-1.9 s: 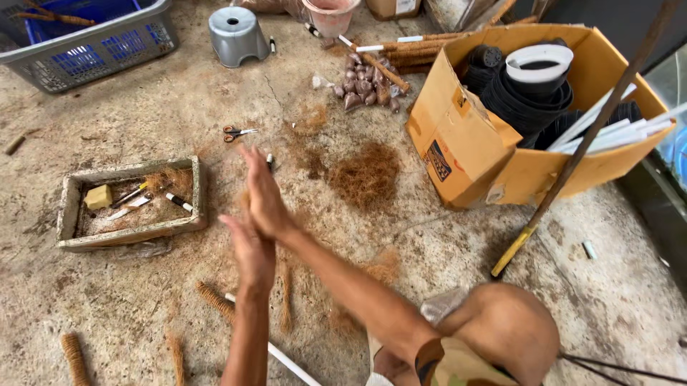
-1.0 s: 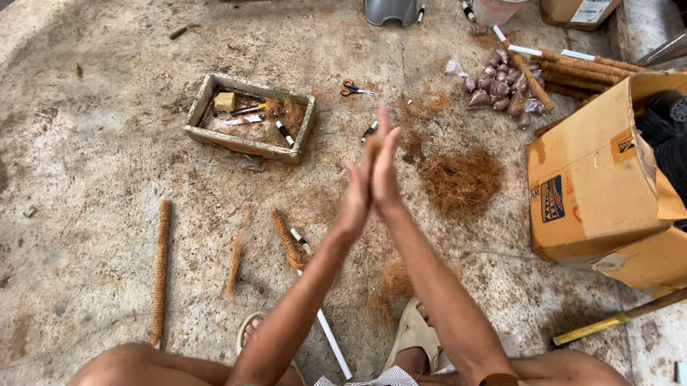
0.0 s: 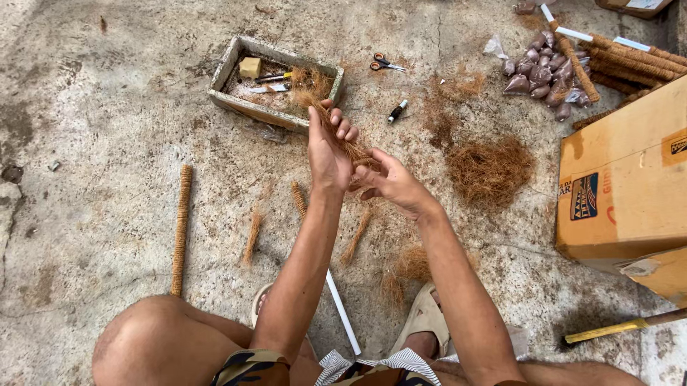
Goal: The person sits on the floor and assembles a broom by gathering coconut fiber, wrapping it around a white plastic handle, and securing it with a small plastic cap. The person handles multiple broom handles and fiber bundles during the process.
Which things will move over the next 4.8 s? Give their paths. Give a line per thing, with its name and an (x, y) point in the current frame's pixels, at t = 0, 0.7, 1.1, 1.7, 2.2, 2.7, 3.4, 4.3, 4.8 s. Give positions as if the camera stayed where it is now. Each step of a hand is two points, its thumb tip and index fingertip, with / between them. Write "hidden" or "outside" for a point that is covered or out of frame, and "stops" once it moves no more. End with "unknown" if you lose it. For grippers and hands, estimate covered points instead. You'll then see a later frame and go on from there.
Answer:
rolled bundle of coconut fiber: (346, 142) (427, 148) (400, 150) (422, 149) (408, 148) (401, 141) (420, 139) hidden hidden
left hand: (308, 112)/(329, 106) (414, 157)/(421, 143) (372, 152)/(394, 143) (407, 144)/(421, 139) (404, 145)/(418, 137) (394, 135)/(413, 130) (409, 144)/(412, 135) (377, 146)/(396, 123) (379, 155)/(393, 136)
right hand: (357, 173)/(359, 158) (471, 120)/(430, 96) (453, 119)/(439, 84) (457, 128)/(444, 101) (441, 133)/(431, 104) (440, 117)/(424, 86) (452, 105)/(458, 87) (415, 136)/(404, 110) (413, 128)/(409, 98)

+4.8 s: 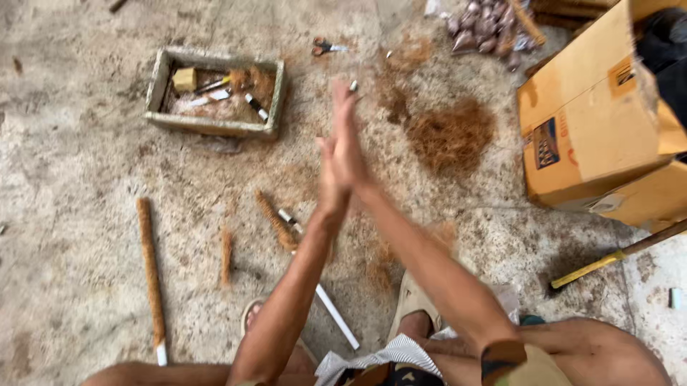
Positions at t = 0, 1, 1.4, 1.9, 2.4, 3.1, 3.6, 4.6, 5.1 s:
rolled bundle of coconut fiber: hidden (359, 137) (326, 129) (314, 209) (300, 241) (300, 242) (300, 247) (300, 241) (300, 238)
left hand: (321, 145)/(337, 120) (358, 144)/(353, 126) (323, 124)/(322, 112) (285, 168)/(280, 167) (281, 219)/(273, 227) (295, 228)/(283, 232) (298, 228)/(281, 233) (302, 224)/(297, 226) (299, 222)/(299, 226)
right hand: (350, 109)/(343, 76) (386, 74)/(372, 54) (334, 146)/(333, 152) (299, 204)/(300, 208) (286, 238)/(290, 240) (289, 238)/(291, 235) (289, 249)/(291, 244) (285, 233)/(285, 231) (284, 232)/(284, 230)

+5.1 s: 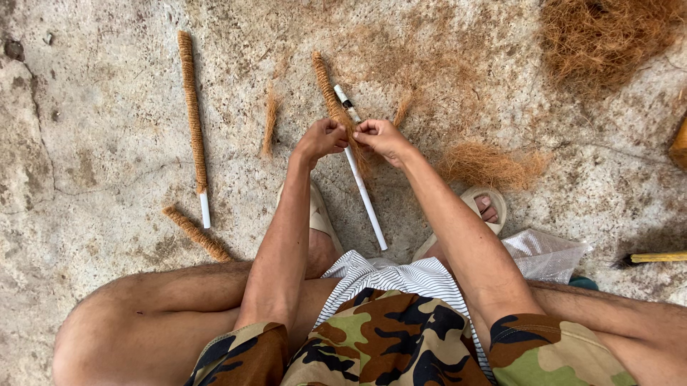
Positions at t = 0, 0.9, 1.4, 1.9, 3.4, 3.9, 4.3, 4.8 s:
left hand: (357, 120)/(356, 125) (362, 125)/(357, 127) (360, 133)/(359, 122) (357, 133)/(350, 120) (364, 139)/(362, 147) (360, 135)/(365, 136) (362, 134)/(366, 135) (361, 129)/(372, 127)
right hand: (336, 129)/(336, 126) (331, 137)/(332, 129) (333, 138)/(333, 130) (332, 135)/(335, 136) (335, 141)/(332, 140) (334, 138)/(334, 136) (335, 130)/(333, 124) (340, 134)/(331, 129)

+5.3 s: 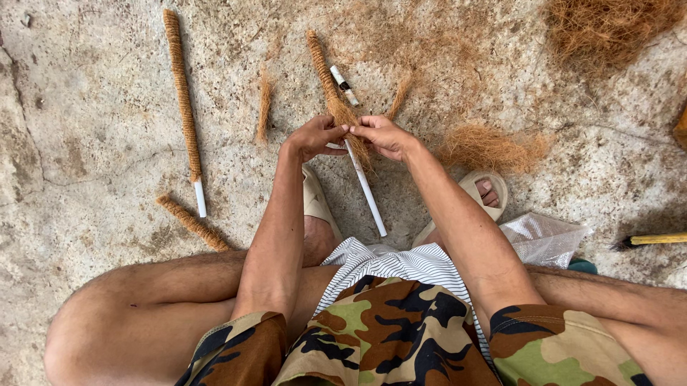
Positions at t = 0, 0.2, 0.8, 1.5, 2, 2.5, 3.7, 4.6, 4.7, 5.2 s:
rolled bundle of coconut fiber: (351, 131) (349, 128) (344, 123) (343, 120) (346, 120) (345, 122) (344, 122) (346, 135) (346, 133) (352, 157)
white plastic handle partly wrapped in fiber: (346, 135) (346, 135) (346, 135) (346, 135) (347, 128) (346, 131) (346, 136) (360, 155) (358, 156) (358, 171)
left hand: (362, 121)/(362, 124) (355, 120)/(354, 126) (347, 130)/(348, 132) (356, 108)/(339, 109) (350, 97)/(339, 100) (350, 100)/(338, 109) (353, 103)/(339, 102) (366, 128)/(348, 121) (368, 132)/(349, 130) (368, 1)/(348, 1)
right hand: (330, 121)/(329, 124) (332, 122)/(337, 125) (342, 113)/(343, 94) (341, 109)/(338, 103) (332, 112)/(344, 97) (335, 123)/(343, 114) (333, 128)/(338, 128) (343, 141)/(355, 150) (348, 145)/(357, 152) (505, 71)/(494, 84)

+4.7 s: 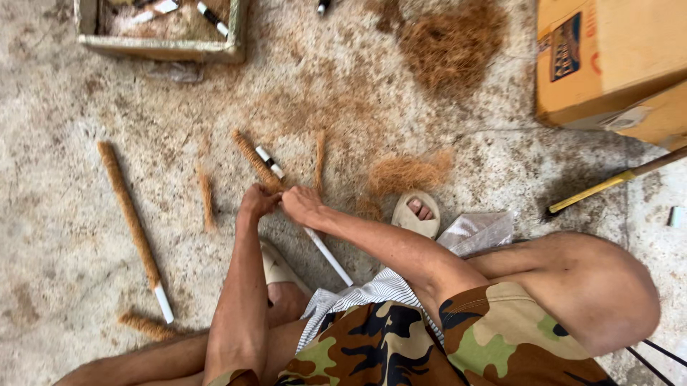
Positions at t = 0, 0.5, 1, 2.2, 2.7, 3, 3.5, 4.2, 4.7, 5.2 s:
rolled bundle of coconut fiber: (278, 192) (292, 213) stops
white plastic handle partly wrapped in fiber: (292, 208) (297, 222) stops
left hand: (292, 186)/(278, 189) (244, 93)/(234, 96) (225, 144)/(222, 117) (225, 108)/(220, 94) (222, 108)/(219, 93) (221, 110)/(217, 93) (220, 111)/(217, 97) (219, 112)/(214, 96) (218, 112)/(214, 95) (214, 109)/(211, 94)
right hand: (278, 201)/(289, 205) (362, 112)/(361, 122) (388, 108)/(396, 108) (373, 132)/(389, 136) stops

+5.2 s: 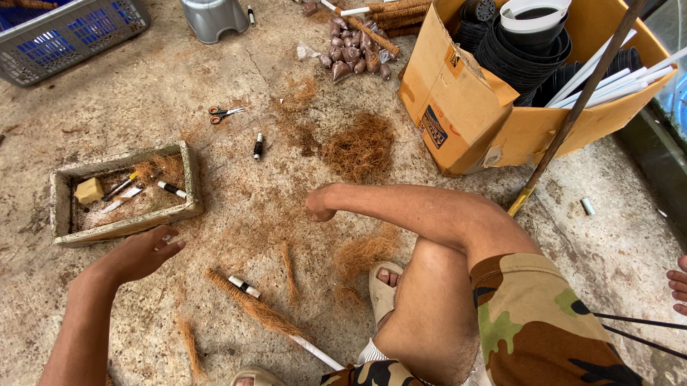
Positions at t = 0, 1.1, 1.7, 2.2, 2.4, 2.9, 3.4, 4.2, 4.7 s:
right hand: (317, 219)/(330, 219) (319, 218)/(332, 217) (326, 209)/(329, 213) (329, 210)/(331, 214) (325, 213)/(331, 215) (322, 217)/(331, 217) (323, 215)/(332, 217) (325, 214)/(333, 217) (322, 219)/(333, 219)

